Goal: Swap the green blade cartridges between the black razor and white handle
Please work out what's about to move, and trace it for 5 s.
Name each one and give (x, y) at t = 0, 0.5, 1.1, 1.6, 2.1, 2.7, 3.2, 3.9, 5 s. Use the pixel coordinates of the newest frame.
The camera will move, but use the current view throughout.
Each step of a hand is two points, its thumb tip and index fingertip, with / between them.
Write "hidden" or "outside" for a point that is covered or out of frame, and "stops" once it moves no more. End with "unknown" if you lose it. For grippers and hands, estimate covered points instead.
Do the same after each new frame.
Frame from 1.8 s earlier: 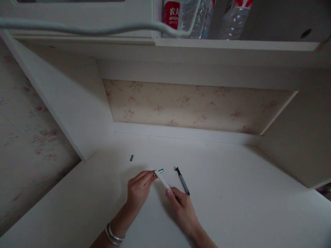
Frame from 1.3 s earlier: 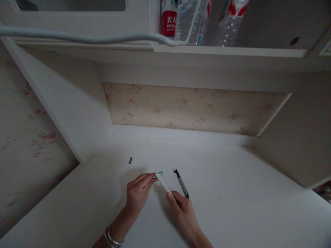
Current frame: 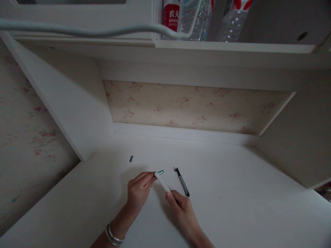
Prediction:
white toothbrush: (167, 189) (171, 186) (171, 187) (168, 189) (196, 171) (223, 184) (221, 187) stops
green blade cartridge: (160, 173) (158, 173) (157, 174) (160, 173) (160, 174) (164, 176) (165, 178) (168, 183) (228, 178)
left hand: (155, 177)/(158, 174) (155, 177)/(157, 174) (156, 178)/(157, 175) (155, 177)/(158, 175) (156, 179)/(158, 175) (161, 181)/(162, 177) (161, 182)/(163, 177) (165, 186)/(168, 183) (163, 184)/(170, 179)
right hand: (169, 191)/(168, 203) (170, 190)/(169, 202) (170, 191)/(171, 204) (169, 192)/(169, 204) (196, 178)/(193, 173) (229, 191)/(224, 184) (223, 188)/(220, 187) (186, 194)/(182, 183) (229, 180)/(227, 180)

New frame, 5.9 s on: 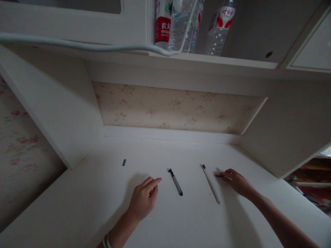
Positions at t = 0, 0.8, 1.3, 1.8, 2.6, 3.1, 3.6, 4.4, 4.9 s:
green blade cartridge: (124, 163) (124, 163) (124, 163) (124, 163) (123, 162) (150, 168) (162, 177) (164, 179) (163, 179)
black razor handle: (176, 182) (176, 182) (176, 182) (175, 175) (178, 178) (171, 189) (171, 197) stops
left hand: (157, 186)/(163, 179) (155, 184)/(161, 177) (157, 186)/(163, 179) (130, 168)/(133, 164) (126, 165)/(127, 161) (146, 169)/(152, 167) (157, 178)/(163, 174) (160, 181)/(167, 177) (160, 183)/(165, 177)
right hand: (223, 177)/(219, 176) (224, 176)/(218, 172) (189, 180)/(187, 177) (177, 179)/(176, 177) (176, 177)/(177, 173) (173, 178)/(168, 183) (169, 182)/(166, 196) stops

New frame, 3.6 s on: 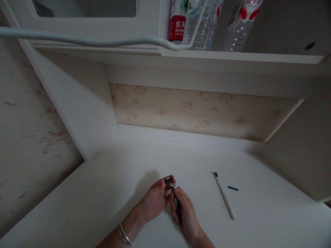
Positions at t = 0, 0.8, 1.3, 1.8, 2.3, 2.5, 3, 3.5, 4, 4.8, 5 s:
green blade cartridge: (169, 180) (172, 183) (171, 183) (169, 187) (168, 186) (168, 186) (168, 186) (169, 184) stops
left hand: (164, 180)/(170, 177) (167, 184)/(174, 181) (166, 186)/(172, 181) (166, 191)/(172, 185) (166, 190)/(172, 185) (166, 188)/(173, 184) (164, 187)/(172, 183) (165, 188)/(171, 180) stops
right hand: (176, 187)/(173, 201) (175, 189)/(174, 202) (175, 189)/(174, 202) (173, 191)/(171, 203) (171, 191)/(167, 202) (173, 190)/(167, 201) stops

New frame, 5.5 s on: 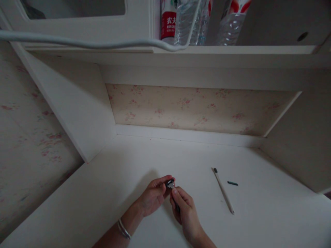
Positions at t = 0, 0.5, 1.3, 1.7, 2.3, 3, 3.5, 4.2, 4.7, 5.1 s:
green blade cartridge: (169, 182) (169, 182) (168, 186) (167, 185) (170, 179) (168, 179) (184, 174) (217, 170) (216, 170) (213, 171)
black razor handle: (176, 205) (176, 203) (178, 205) (177, 206) (177, 198) (172, 201) (188, 186) (220, 178) stops
right hand: (173, 188)/(173, 202) (172, 188)/(171, 201) (173, 188)/(174, 203) (173, 189)/(170, 203) (173, 186)/(168, 188) (169, 187)/(164, 192) (187, 188)/(184, 184) (218, 178)/(220, 183) (217, 179)/(219, 183) (219, 181)/(220, 186)

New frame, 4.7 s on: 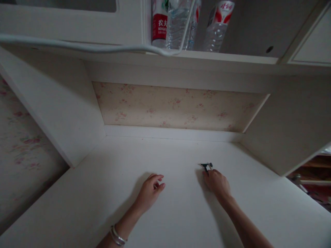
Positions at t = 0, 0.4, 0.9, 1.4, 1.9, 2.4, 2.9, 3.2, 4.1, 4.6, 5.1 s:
black razor handle: (207, 171) (206, 172) (212, 172) (211, 172) (209, 171) (212, 178) stops
left hand: (163, 184)/(165, 178) (163, 184)/(165, 178) (163, 184)/(166, 178) (163, 184)/(165, 178) (163, 185)/(166, 178) (167, 187)/(158, 199) (164, 183)/(158, 195) stops
right hand: (205, 172)/(208, 176) (207, 174)/(209, 179) (213, 174)/(214, 179) (211, 175)/(212, 179) (210, 175)/(212, 178) (166, 202)/(171, 213) (157, 198)/(164, 203) stops

